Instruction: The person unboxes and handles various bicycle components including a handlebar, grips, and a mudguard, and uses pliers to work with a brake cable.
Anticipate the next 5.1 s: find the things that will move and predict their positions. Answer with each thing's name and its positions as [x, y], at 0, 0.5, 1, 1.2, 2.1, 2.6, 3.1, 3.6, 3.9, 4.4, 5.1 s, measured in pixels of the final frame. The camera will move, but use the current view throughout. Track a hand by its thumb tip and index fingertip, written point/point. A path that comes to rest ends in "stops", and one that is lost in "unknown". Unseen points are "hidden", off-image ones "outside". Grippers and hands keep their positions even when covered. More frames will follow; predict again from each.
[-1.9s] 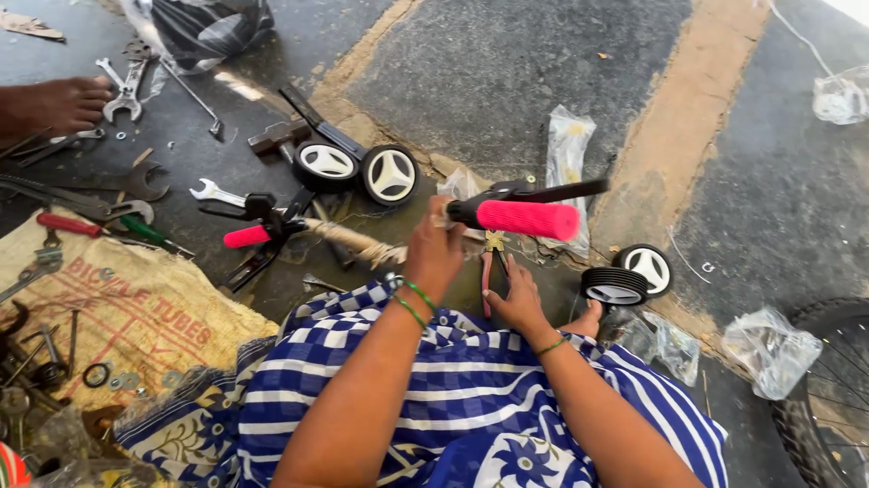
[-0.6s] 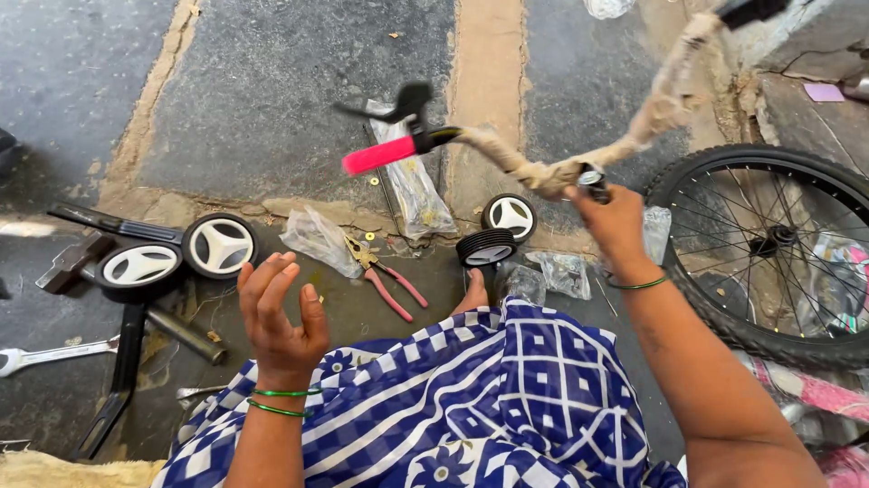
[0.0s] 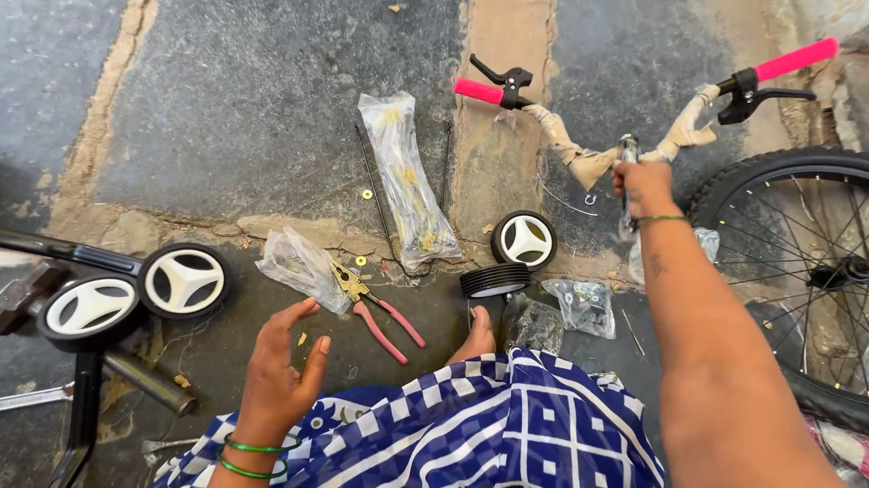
handlebar with pink grips: [618, 159] [599, 159] stops
black U-shaped wire mudguard stay: [372, 183] [372, 183] [430, 180] [474, 177] [326, 241] [292, 262] [283, 270] [297, 277] stops
small black and white training wheel: [494, 281] [494, 281] [494, 281] [494, 281] [494, 281] [494, 281] [479, 272] [473, 191] stops
left hand: [326, 341]/[310, 304] [316, 329]/[315, 302] [318, 329]/[318, 313] [326, 316]/[327, 303] [320, 326]/[328, 314] [304, 329]/[300, 313] [315, 335]/[285, 303] [322, 329]/[293, 299] [336, 326]/[311, 296] [223, 286]/[242, 276] outside
right hand: [614, 164]/[616, 168] [462, 232]/[455, 227] [460, 237]/[464, 229] [515, 223]/[516, 213] [514, 336]/[506, 309] [558, 364]/[562, 344] [498, 281]/[493, 246] [493, 264]/[512, 262] [497, 288]/[510, 277] [313, 313]/[311, 300] [441, 304]/[435, 296]

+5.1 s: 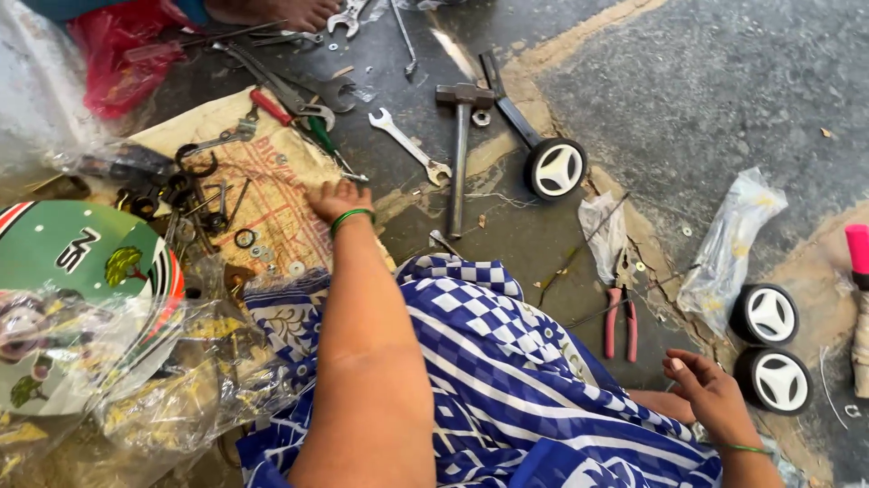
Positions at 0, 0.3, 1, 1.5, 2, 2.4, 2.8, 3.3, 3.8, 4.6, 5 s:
small silver bolt with nut: hidden hidden hidden [719, 359] [674, 327] [669, 317] [669, 315] [670, 320] [669, 312] stops
left hand: [306, 194]/[326, 182] [332, 163]/[339, 157] [591, 257]/[594, 245] [628, 326]/[633, 317] [657, 317]/[658, 324] [658, 307]/[659, 310] stops
right hand: [677, 363]/[668, 353] [693, 366]/[693, 360] [716, 386]/[712, 377] [709, 357]/[722, 361] [675, 333]/[689, 309] [680, 325]/[686, 313] [674, 323]/[677, 316] [681, 329]/[685, 314] [678, 322]/[682, 310] [669, 316]/[671, 311] [671, 316]/[667, 315]

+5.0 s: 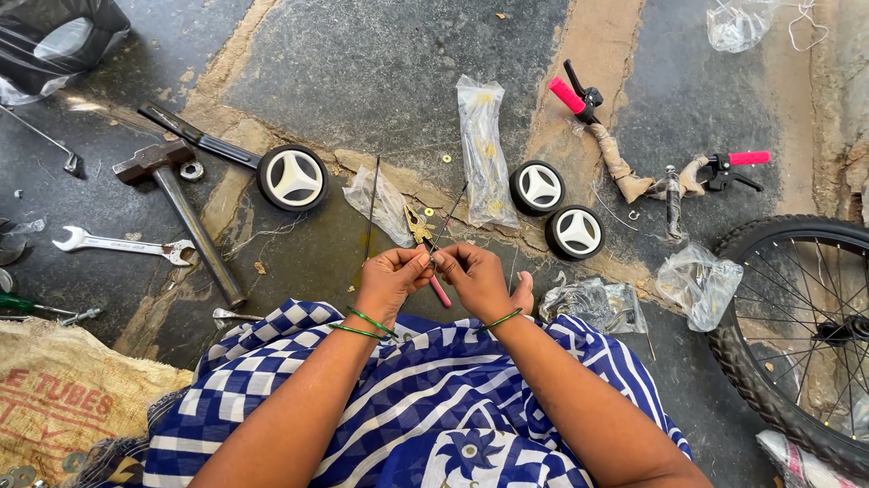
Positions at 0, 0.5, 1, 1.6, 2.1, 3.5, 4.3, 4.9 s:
small silver bolt with nut: [433, 256] [432, 260] [433, 261] [385, 264] hidden hidden hidden [312, 237]
left hand: [423, 256]/[427, 256] [424, 258]/[427, 260] [423, 260]/[427, 261] [375, 262]/[384, 259] [374, 234]/[379, 235] [474, 249]/[474, 249] [469, 244]/[469, 244] [367, 248]/[368, 245]
right hand: [436, 258]/[436, 257] [436, 262]/[438, 259] [437, 261]/[440, 260] [493, 236]/[486, 225] [596, 346]/[592, 344] outside outside outside

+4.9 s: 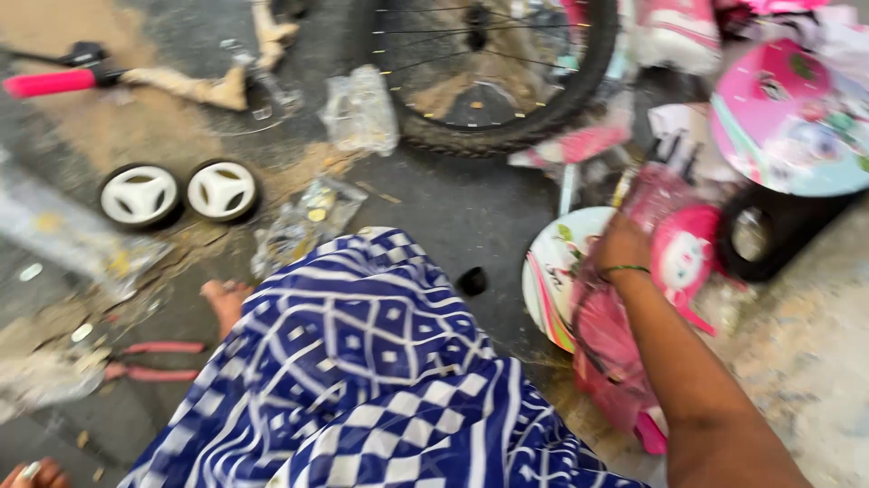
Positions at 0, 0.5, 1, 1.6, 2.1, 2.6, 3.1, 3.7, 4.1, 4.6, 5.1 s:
small silver bolt with nut: [30, 472] [96, 446] hidden hidden outside [256, 329] [220, 290] [178, 290] [182, 297] [185, 303] [198, 300]
pink cartoon wheel cover disc: [794, 119] [794, 119] [794, 119] [794, 119] [794, 119] [739, 56] [790, 115] [517, 108] stops
black carrier rack in pink plastic wrap: [625, 305] [622, 287] stops
black chain guard: [781, 228] [781, 228] [781, 228] [781, 228] [781, 228] [781, 228] [781, 228] [781, 228] [789, 211] [672, 85] [632, 66]
left hand: [109, 400]/[114, 390] [77, 461]/[90, 440] [132, 380]/[139, 363] [99, 364]/[99, 345] outside [243, 337]/[250, 324] [216, 278]/[223, 277] [173, 279]/[185, 279] [186, 271]/[200, 269] [183, 286]/[197, 281] [187, 295]/[200, 290]
right hand: [591, 241]/[616, 226] [481, 242]/[486, 222] [227, 336]/[233, 328] [159, 391]/[167, 380] [392, 195]/[389, 190] [698, 132]/[707, 144] [741, 175]/[745, 172] [640, 194]/[687, 194] [659, 205]/[688, 217] [515, 169]/[551, 149] [489, 190]/[522, 168]

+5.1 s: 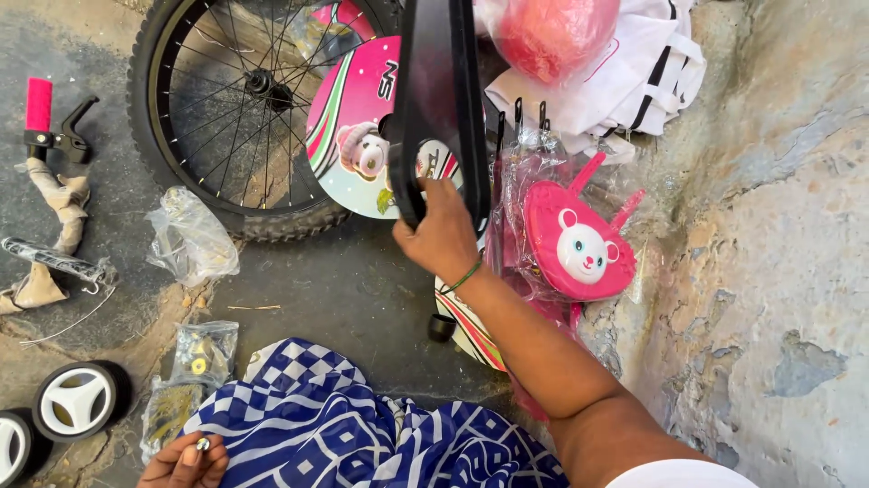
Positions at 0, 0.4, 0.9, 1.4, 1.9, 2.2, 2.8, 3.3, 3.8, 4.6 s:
small silver bolt with nut: [202, 443] [210, 439] [265, 461] [288, 487] [270, 481] [273, 480] [248, 471] [238, 475] [325, 424] [399, 377]
pink cartoon wheel cover disc: [380, 127] [380, 127] [380, 127] [411, 160] [410, 172] [344, 283] [375, 311] [359, 273] stops
pink and white cartoon wheel cover disc: [468, 319] [468, 319] [468, 319] [468, 319] [468, 319] [468, 319] [468, 319] [468, 319] [468, 319] [408, 281]
black carrier rack in pink plastic wrap: [523, 258] [523, 258] [523, 258] [523, 258] [523, 258] [523, 258] [523, 258] [543, 275] [549, 270] [466, 292]
black chain guard: [440, 95] [563, 71] [619, 153] [640, 135] stops
pink bear-face backrest: [578, 247] [578, 247] [578, 247] [578, 247] [578, 247] [578, 247] [578, 247] [578, 247] [573, 240] [589, 270]
left hand: [189, 445]/[199, 434] [196, 448]/[202, 433] [250, 471]/[258, 454] outside/[282, 478] [254, 486]/[265, 470] outside/[265, 475] [232, 480]/[242, 463] [224, 482]/[233, 468] [310, 430]/[319, 416] [391, 378]/[398, 370]
right hand: [404, 216]/[422, 183] [561, 154]/[577, 145] [619, 154]/[634, 146] [498, 147]/[506, 137] [476, 165]/[488, 170] [423, 281]/[429, 276] [422, 268]/[426, 244] [478, 239]/[495, 227] [588, 199]/[600, 204] [430, 271]/[446, 249]

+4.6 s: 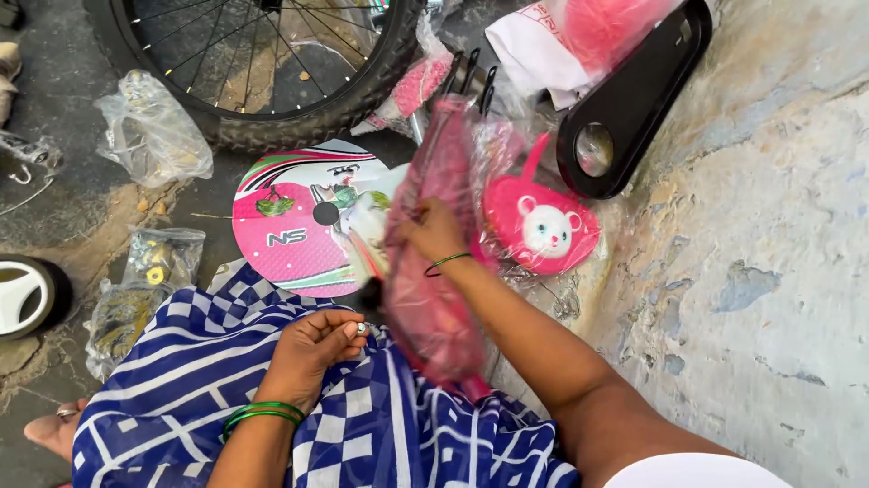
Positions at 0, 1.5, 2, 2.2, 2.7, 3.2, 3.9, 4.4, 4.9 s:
small silver bolt with nut: [361, 328] [376, 333] [381, 332] [372, 326] [252, 461] outside hidden hidden hidden
pink and white cartoon wheel cover disc: [380, 230] [476, 263] stops
black carrier rack in pink plastic wrap: [437, 251] [408, 258] stops
pink mudguard in clear sleeve: hidden hidden [503, 167] [567, 104] outside outside outside outside outside
left hand: [352, 328]/[360, 322] [367, 330]/[375, 323] [371, 331]/[379, 324] [362, 326]/[370, 318] [232, 473]/[244, 451] outside outside outside outside
right hand: [401, 227]/[419, 207] [503, 150]/[513, 147] [492, 154]/[501, 156] [534, 121]/[540, 132] outside unknown

